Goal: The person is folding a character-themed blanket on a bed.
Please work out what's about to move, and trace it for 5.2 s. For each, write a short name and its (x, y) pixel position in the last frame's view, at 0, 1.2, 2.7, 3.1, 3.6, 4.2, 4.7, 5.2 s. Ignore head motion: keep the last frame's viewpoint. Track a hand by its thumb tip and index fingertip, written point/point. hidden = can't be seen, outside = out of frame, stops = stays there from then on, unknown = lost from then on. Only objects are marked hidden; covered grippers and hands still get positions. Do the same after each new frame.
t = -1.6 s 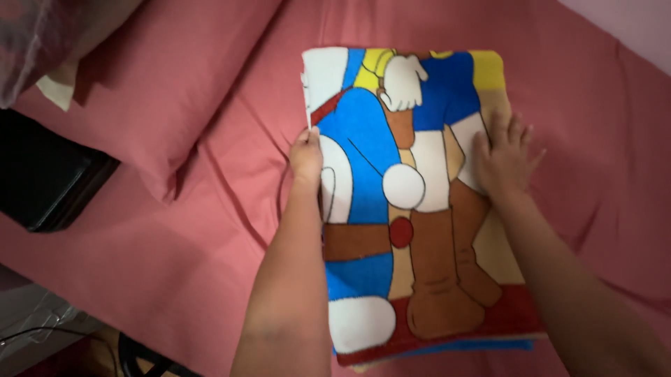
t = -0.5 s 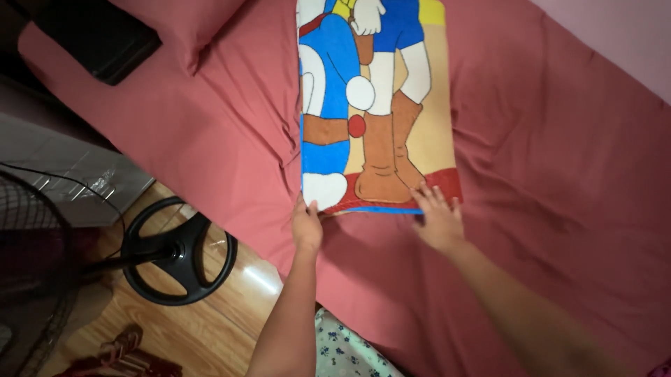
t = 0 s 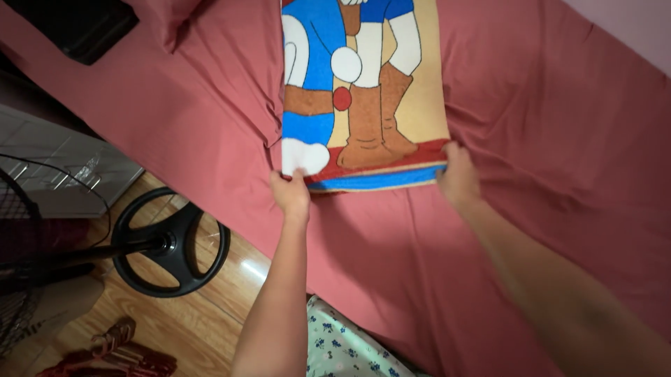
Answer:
left hand: (299, 169)/(287, 172) (354, 167)/(293, 128) (351, 160)/(288, 128) stops
right hand: (443, 167)/(445, 148) (373, 175)/(417, 127) (384, 134)/(405, 108) (379, 135)/(391, 108) (317, 132)/(313, 114) (316, 117)/(317, 113) (313, 115)/(316, 111) (313, 120)/(315, 117)

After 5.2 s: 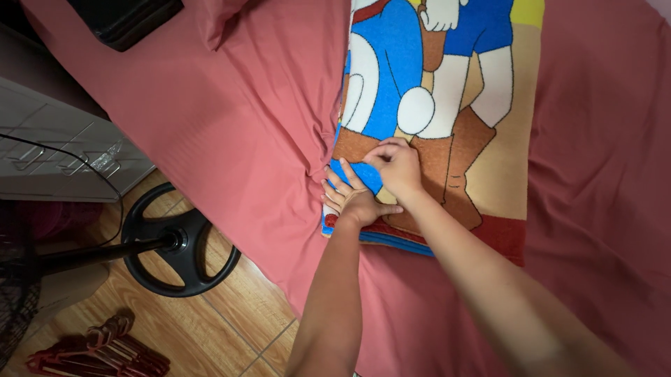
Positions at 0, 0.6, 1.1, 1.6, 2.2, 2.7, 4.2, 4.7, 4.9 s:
cartoon character blanket: (436, 113) (436, 113) (436, 113) (436, 113) (436, 113) (436, 113) (446, 216) (435, 231) (440, 244)
left hand: (403, 209)/(334, 161) (403, 201)/(338, 161) (401, 208)/(336, 159) (399, 210)/(333, 161) (398, 211)/(334, 163) (400, 212)/(335, 161) (349, 269)/(326, 242) (351, 281)/(305, 255) outside/(519, 288)
right hand: (369, 158)/(372, 155) (262, 165)/(271, 138) (462, 149)/(476, 138) (412, 187)/(423, 156) (412, 194)/(423, 164) (409, 182)/(418, 154) (553, 296)/(536, 289) (549, 286)/(543, 279) (520, 285)/(511, 274)

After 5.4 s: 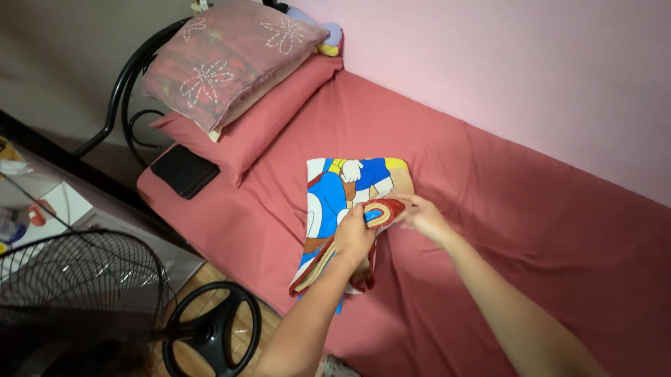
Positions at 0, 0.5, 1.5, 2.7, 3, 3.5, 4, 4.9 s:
cartoon character blanket: (354, 207) (350, 171) (328, 147) (364, 162) (359, 149) (359, 207) (355, 219) (378, 194)
left hand: (374, 227)/(365, 206) (353, 122)/(352, 92) (125, 73)/(117, 35) (368, 103)/(311, 78) (328, 104)/(304, 85) (300, 142)/(308, 148) (316, 191)/(318, 200) (344, 213)/(350, 216)
right hand: (407, 220)/(394, 201) (403, 175)/(416, 146) (519, 123)/(505, 96) (366, 89)/(342, 63) (411, 104)/(426, 63) (388, 170)/(387, 167) (387, 201)/(395, 205) (435, 178)/(441, 175)

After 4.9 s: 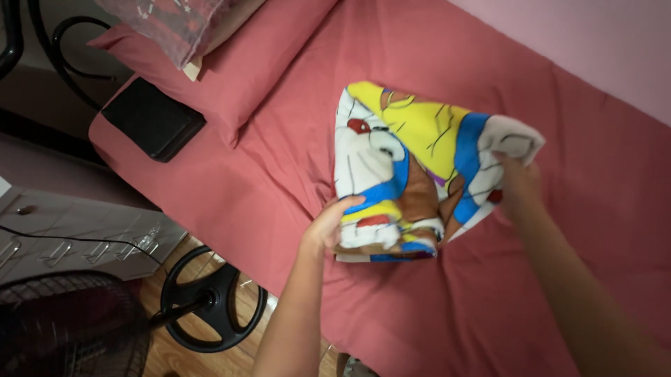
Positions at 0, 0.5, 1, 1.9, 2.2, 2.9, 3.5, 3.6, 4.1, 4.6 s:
cartoon character blanket: (409, 173) (401, 176) (400, 171) (378, 178) (360, 186) (362, 187) (367, 191) (364, 191) (360, 191) (369, 172)
left hand: (362, 202)/(369, 202) (367, 217)/(348, 193) (422, 206)/(425, 187) (312, 207)/(338, 209) (314, 232)/(328, 231) (312, 228)/(323, 221) (314, 241)/(323, 236) (304, 239)/(318, 234) (322, 224)/(305, 215) (338, 177)/(317, 161)
right hand: (494, 154)/(500, 146) (464, 168)/(464, 158) (483, 181)/(480, 176) (362, 217)/(369, 194) (327, 267)/(325, 232) (408, 239)/(411, 225) (419, 247)/(428, 235) (418, 241)/(428, 234) (406, 254)/(416, 228) (347, 191)/(357, 157)

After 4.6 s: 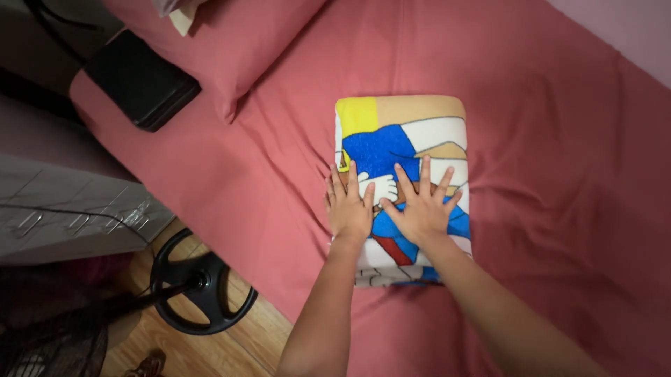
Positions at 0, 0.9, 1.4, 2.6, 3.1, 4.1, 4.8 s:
left hand: (373, 185)/(351, 162) (379, 194)/(356, 175) (415, 217)/(408, 189) (398, 225)/(390, 196) (402, 210)/(394, 179) (374, 143)/(361, 114) (385, 145)/(344, 117)
right hand: (380, 202)/(397, 165) (389, 211)/(402, 175) (415, 224)/(428, 194) (404, 226)/(410, 199) (405, 214)/(415, 183) (391, 145)/(400, 115) (402, 156)/(416, 129)

